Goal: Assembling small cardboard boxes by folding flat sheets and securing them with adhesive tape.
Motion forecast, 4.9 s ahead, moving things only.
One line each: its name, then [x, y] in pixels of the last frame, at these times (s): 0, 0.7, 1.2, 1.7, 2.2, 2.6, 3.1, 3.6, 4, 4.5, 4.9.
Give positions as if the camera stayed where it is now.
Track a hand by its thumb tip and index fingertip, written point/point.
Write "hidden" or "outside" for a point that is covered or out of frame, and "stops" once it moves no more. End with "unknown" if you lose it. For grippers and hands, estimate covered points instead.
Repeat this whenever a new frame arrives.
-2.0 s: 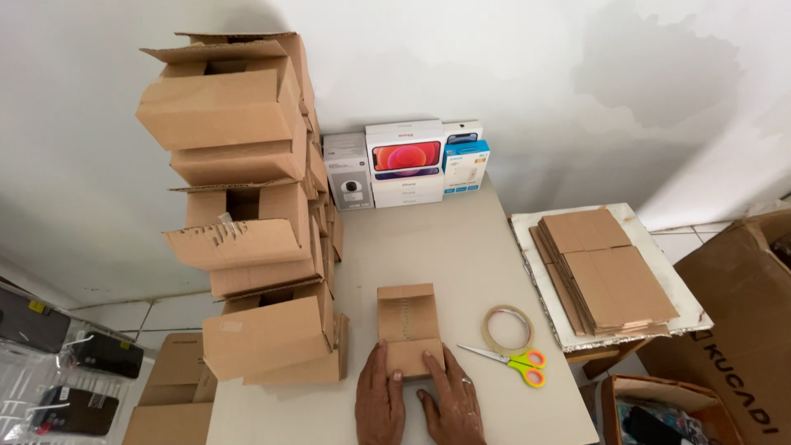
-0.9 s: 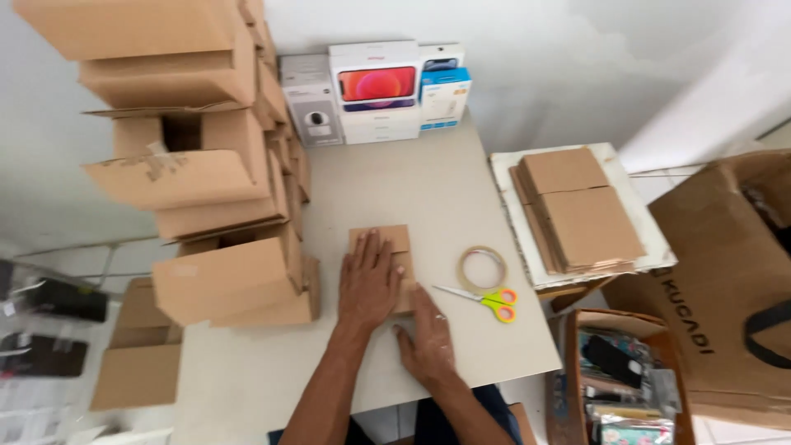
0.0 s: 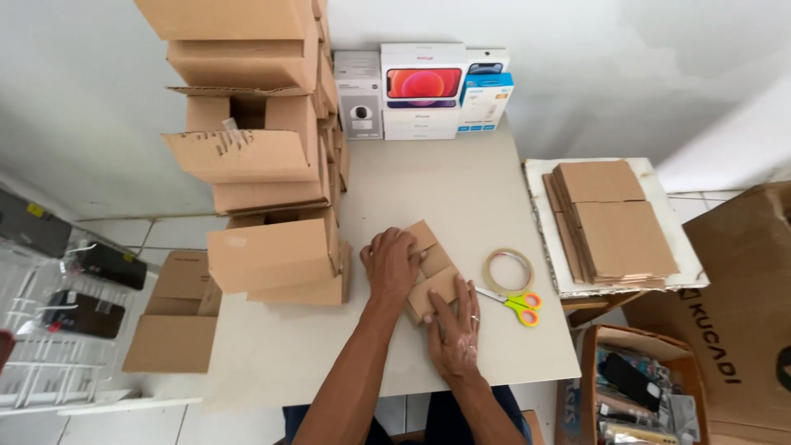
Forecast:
roll of clear tape: [508, 272] [508, 272] [508, 272] [513, 267] [512, 300] [515, 337] [502, 345] [493, 343] [488, 348] [463, 344] [462, 348]
left hand: [418, 253]/[414, 251] [394, 262]/[408, 253] [402, 270]/[402, 255] [400, 259]/[399, 244] [442, 299]/[442, 270] [456, 328]/[469, 298] [493, 391]/[503, 375] [495, 394]/[498, 374] [496, 389]/[497, 376] [474, 381]/[477, 365] [474, 383]/[475, 365]
right hand: [431, 313]/[432, 293] [430, 314]/[429, 298] [492, 289]/[489, 274] [506, 290]/[506, 281] [540, 335]/[534, 324] [555, 367]/[541, 356] [555, 345]/[555, 319] [534, 354]/[534, 337] [540, 346]/[535, 345] [497, 344]/[493, 323] [506, 334]/[499, 343]

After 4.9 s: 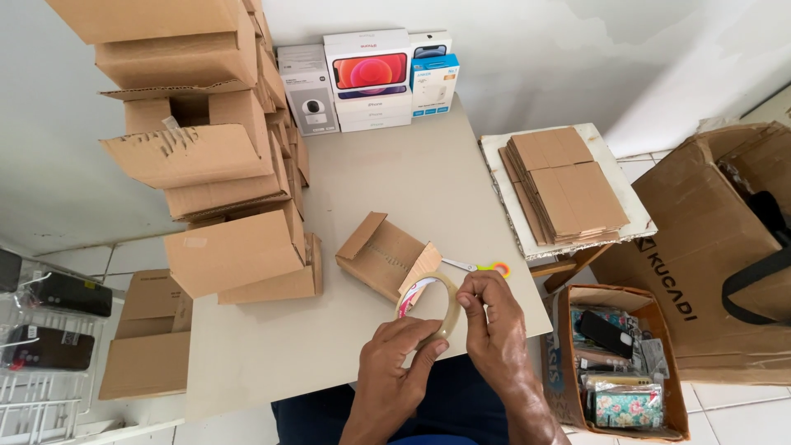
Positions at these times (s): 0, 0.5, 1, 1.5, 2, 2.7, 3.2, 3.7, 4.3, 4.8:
roll of clear tape: [428, 310] [425, 310] [426, 346] [426, 353] [425, 350] [422, 346] [419, 353] [424, 351] [413, 347] [417, 347]
left hand: [443, 342]/[443, 326] [439, 345]/[440, 329] [395, 316]/[422, 318] [397, 314]/[423, 321] [396, 308]/[421, 318] [391, 303]/[415, 314] [392, 307]/[417, 322] [403, 304]/[421, 316] [393, 304]/[404, 315] [397, 306]/[401, 323]
right hand: [468, 292]/[462, 302] [462, 296]/[455, 289] [442, 355]/[440, 328] [440, 357]/[452, 344] [433, 350]/[468, 362] [456, 339]/[431, 318] [449, 328]/[443, 331] [459, 330]/[455, 336] [439, 334]/[444, 332] [442, 317]/[451, 310]

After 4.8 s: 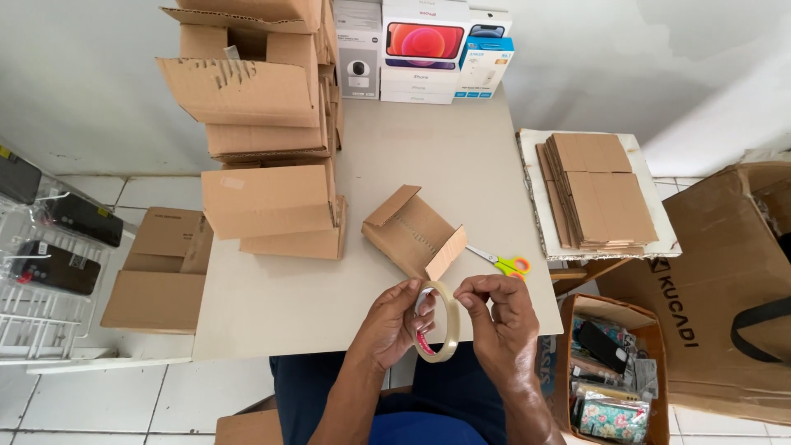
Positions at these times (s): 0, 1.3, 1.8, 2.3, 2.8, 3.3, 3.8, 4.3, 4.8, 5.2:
small cardboard box: [414, 234] [414, 234] [414, 234] [414, 234] [414, 234] [414, 234] [428, 236] [432, 240] [434, 246] [438, 246]
roll of clear tape: [436, 321] [448, 334] [447, 331] [439, 333] [448, 326] [492, 334] [509, 347] [476, 339] [479, 355] [469, 360]
left hand: [419, 279]/[421, 296] [453, 302]/[454, 294] [444, 292]/[448, 290] [443, 292]/[446, 284] [459, 299]/[462, 291] [438, 242]/[408, 204] [440, 245]/[410, 214] [440, 248]/[409, 223] [410, 253]/[408, 234] [401, 254]/[396, 230]
right hand: [468, 296]/[480, 290] [458, 291]/[462, 293] [445, 313]/[462, 264] [439, 305]/[435, 293] [455, 304]/[451, 302] [508, 324]/[502, 322] [527, 334]/[520, 337] [489, 316]/[483, 320] [490, 330]/[483, 334] [480, 335]/[473, 340]

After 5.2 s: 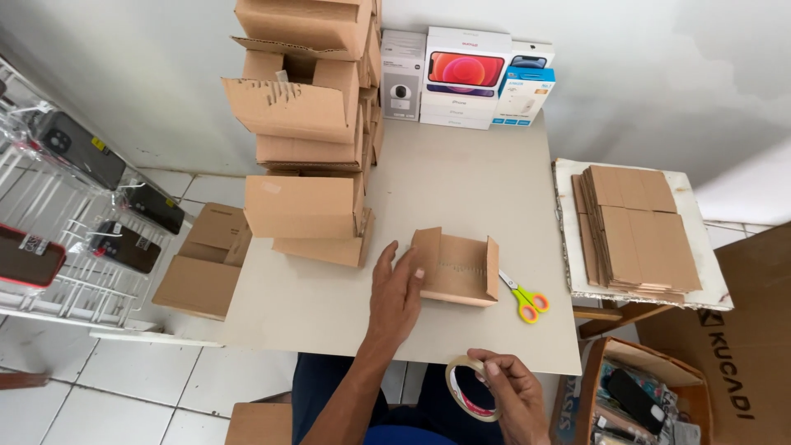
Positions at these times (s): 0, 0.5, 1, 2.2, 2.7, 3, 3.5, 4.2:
small cardboard box: [454, 268] [444, 274] [453, 268] [442, 278] [411, 255] [401, 238] stops
roll of clear tape: [475, 388] [471, 393] [493, 384] [462, 369] [489, 318] [485, 326] [487, 335] [490, 325]
left hand: [416, 272]/[415, 248] [460, 353]/[463, 327] [430, 286]/[412, 249] [398, 278]/[398, 309] [387, 296]/[400, 318] [381, 297]/[387, 309] [454, 366]/[488, 331] [468, 340]/[468, 336]
right hand: [489, 364]/[481, 368] [482, 367]/[475, 377] [508, 362]/[501, 367] [471, 360]/[470, 367] [477, 338]/[474, 326] [474, 347]/[464, 341] [476, 366]/[463, 360] [487, 383]/[492, 360]

